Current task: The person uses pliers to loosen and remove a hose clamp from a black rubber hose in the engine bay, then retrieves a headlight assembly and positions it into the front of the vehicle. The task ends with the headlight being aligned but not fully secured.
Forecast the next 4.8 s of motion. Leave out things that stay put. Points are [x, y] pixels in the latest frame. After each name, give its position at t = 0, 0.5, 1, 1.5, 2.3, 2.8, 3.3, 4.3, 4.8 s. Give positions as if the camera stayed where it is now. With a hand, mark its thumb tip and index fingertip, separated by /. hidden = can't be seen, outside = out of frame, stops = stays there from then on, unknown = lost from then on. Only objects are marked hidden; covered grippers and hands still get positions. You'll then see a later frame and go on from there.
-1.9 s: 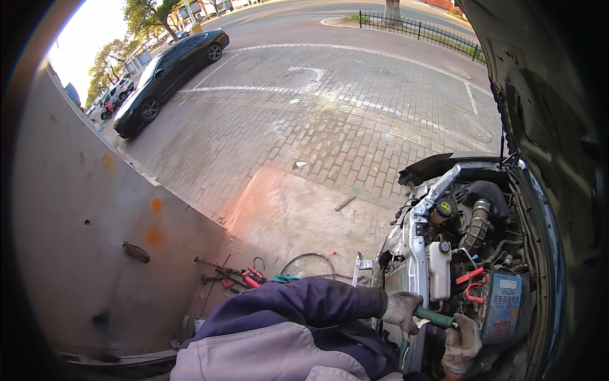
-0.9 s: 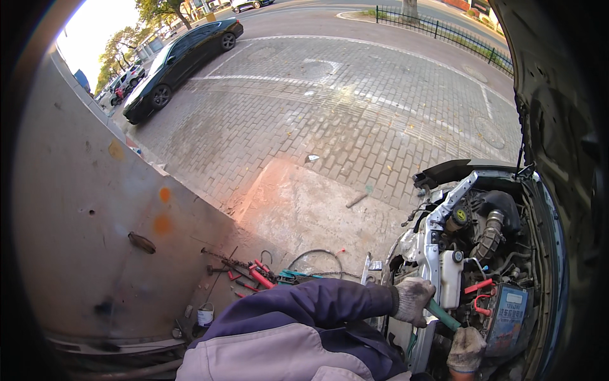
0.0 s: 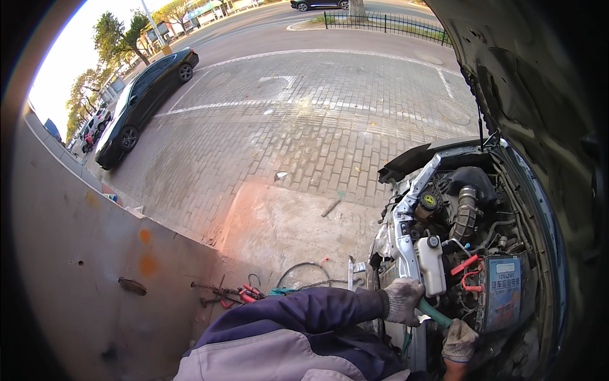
green-handled locking pliers: [431, 313] [438, 323] [453, 317] [452, 316] [451, 322] [452, 338] [449, 344] [443, 347] [443, 345]
left hand: [414, 319]/[414, 298] [423, 328]/[427, 302] [454, 321]/[452, 312] [451, 320]/[450, 315] [449, 326]/[450, 318] [470, 336]/[472, 328] [472, 342]/[471, 340] [464, 353]/[461, 353] [463, 342]/[456, 343]
right hand: [452, 324]/[452, 330] [454, 335]/[452, 341] [447, 341]/[452, 334] [446, 341]/[453, 334] [444, 349]/[450, 340] [443, 355]/[449, 345] [439, 357]/[445, 348] [430, 359]/[437, 351] [433, 353]/[439, 346]

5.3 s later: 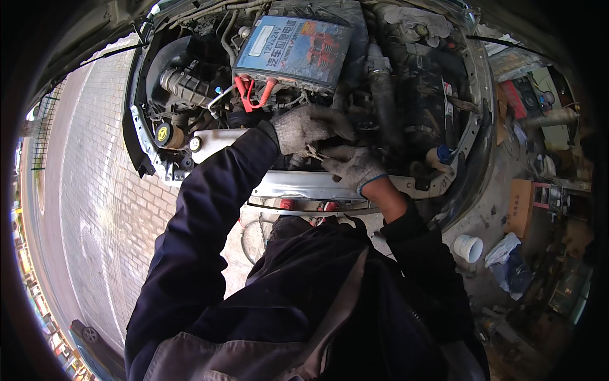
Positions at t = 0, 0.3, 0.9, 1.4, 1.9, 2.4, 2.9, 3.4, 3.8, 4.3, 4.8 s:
green-handled locking pliers: [318, 155] [325, 163] [320, 176] [304, 162] [292, 171] [290, 176] [288, 179] [299, 181] [301, 177] [313, 159] [318, 175]
left hand: [333, 137]/[347, 138] [329, 138]/[346, 138] [310, 155]/[331, 150] [305, 168]/[310, 178] [308, 221]/[309, 212] [313, 230]/[323, 218] [310, 233]/[325, 216] [332, 225]/[347, 204] [327, 229]/[343, 210] [277, 184]/[276, 159] [302, 221]/[292, 220]
right hand: [325, 158]/[325, 157] [337, 138]/[323, 152] [327, 160]/[310, 169] [308, 193]/[303, 202] [312, 219]/[300, 203] [308, 208]/[300, 210] [303, 204]/[291, 210] [293, 212]/[279, 216] [303, 207]/[289, 212] [331, 178]/[311, 184] [341, 183]/[340, 198]

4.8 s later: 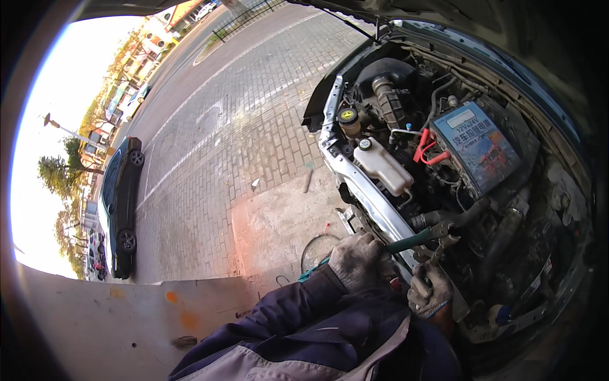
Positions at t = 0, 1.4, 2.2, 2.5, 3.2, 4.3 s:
green-handled locking pliers: [423, 240] [398, 229] [405, 222] stops
left hand: [384, 258]/[379, 251] [370, 240]/[374, 225] [375, 234]/[393, 219] [382, 233]/[398, 223] [391, 222]/[405, 216] [404, 240]/[412, 216]
right hand: [431, 260]/[422, 268] [394, 250]/[385, 246] [392, 253]/[385, 241] [391, 263]/[387, 247] [399, 242]/[386, 244] [405, 234]/[388, 233]

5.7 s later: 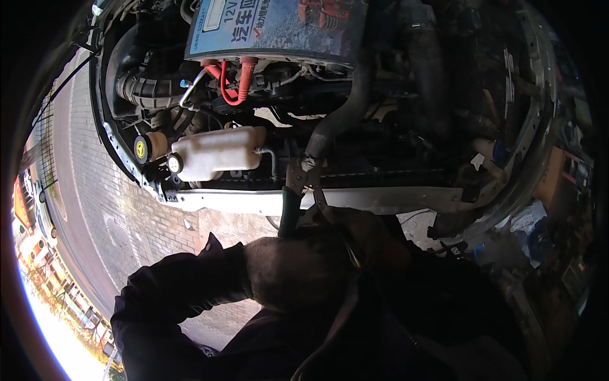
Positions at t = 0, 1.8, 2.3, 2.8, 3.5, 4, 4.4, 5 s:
green-handled locking pliers: [300, 195] [306, 197] [313, 203] [301, 133] [269, 125] [259, 133] [256, 144] [249, 146]
left hand: [320, 295]/[338, 284] [290, 227]/[294, 252] [295, 191]/[281, 150] [326, 163]/[308, 140] [305, 130]/[299, 115] [301, 143]/[291, 130] [298, 155]/[279, 143] [283, 148]/[278, 141]
right hand: [331, 236]/[326, 229] [301, 211]/[283, 220] [332, 191]/[308, 204] [333, 137]/[330, 132] [326, 155]/[313, 141] [327, 159]/[314, 148] [323, 164]/[313, 155] [323, 161]/[318, 151]

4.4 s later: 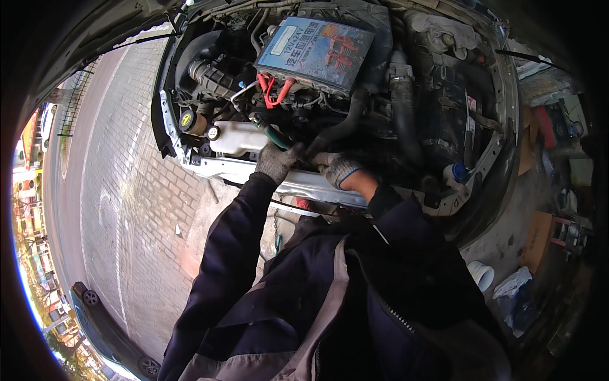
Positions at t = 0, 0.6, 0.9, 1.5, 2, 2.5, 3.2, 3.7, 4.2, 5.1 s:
green-handled locking pliers: [277, 136] [274, 135] [285, 136] [284, 136] [285, 122] [281, 118] [286, 127] [306, 131] [378, 173] [477, 225]
left hand: [303, 150]/[292, 143] [295, 141]/[292, 140] [306, 144]/[300, 139] [302, 146]/[294, 141] [307, 147]/[302, 134] [310, 148]/[304, 129] [307, 150]/[294, 125] [304, 139]/[295, 123] [354, 183]/[360, 153] [313, 162]/[305, 143]
right hand: [319, 168]/[313, 162] [319, 166]/[317, 160] [320, 165]/[318, 160] [321, 165]/[320, 160] [262, 143]/[257, 120] [256, 138]/[269, 125] [284, 144]/[285, 135] [334, 140]/[325, 131] [356, 199]/[353, 183] [470, 220]/[465, 219]

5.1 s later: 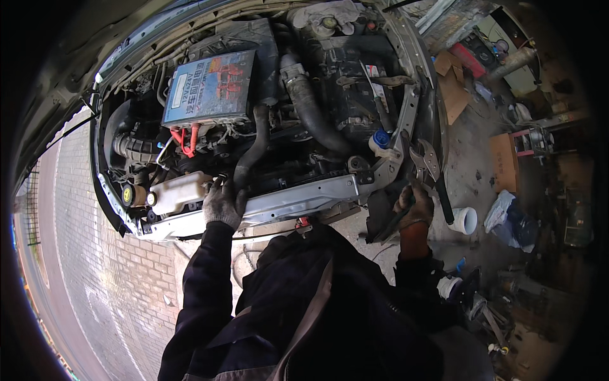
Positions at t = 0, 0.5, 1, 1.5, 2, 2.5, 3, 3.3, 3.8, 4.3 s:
green-handled locking pliers: [430, 178] [427, 252] [425, 239] [398, 229] [398, 229] hidden hidden hidden hidden hidden
left hand: [244, 191]/[231, 177] [242, 189]/[233, 181] [240, 201]/[222, 186] [278, 307]/[271, 310] [297, 314]/[294, 314] [307, 332]/[306, 332] [330, 319]/[331, 319] [354, 329]/[352, 329] [353, 334]/[352, 331] [335, 352]/[335, 347]
right hand: [413, 177]/[408, 179] [434, 252]/[429, 252] [434, 240]/[430, 243] [434, 198]/[432, 193] [390, 215]/[385, 212] [387, 211]/[383, 202] [336, 150]/[335, 140] [340, 154]/[338, 144] [374, 254]/[372, 252] [368, 255]/[368, 255]

